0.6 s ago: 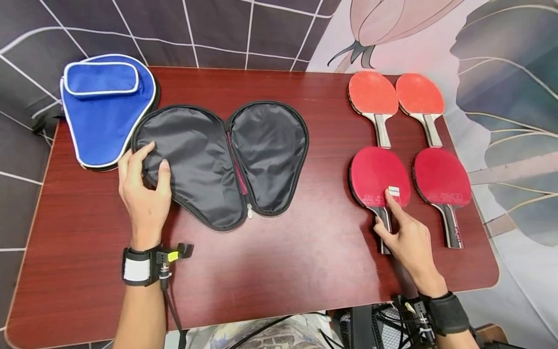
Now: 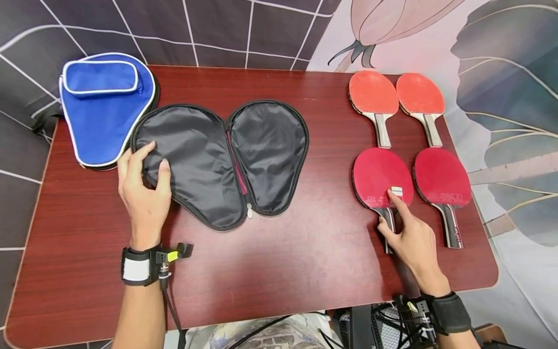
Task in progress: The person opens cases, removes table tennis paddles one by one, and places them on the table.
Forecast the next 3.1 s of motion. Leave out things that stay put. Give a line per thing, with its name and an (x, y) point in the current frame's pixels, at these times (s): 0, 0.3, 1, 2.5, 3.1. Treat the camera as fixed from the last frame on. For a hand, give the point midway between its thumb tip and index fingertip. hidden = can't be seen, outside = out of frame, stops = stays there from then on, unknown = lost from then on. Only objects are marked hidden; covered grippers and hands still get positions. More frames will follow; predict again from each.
red paddle case with black lining: (223, 165) (223, 165) (223, 163) (227, 161) (265, 155)
left hand: (161, 153) (161, 152) (161, 152) (148, 133) (258, 88)
right hand: (391, 208) (393, 208) (394, 209) (299, 159) (300, 161)

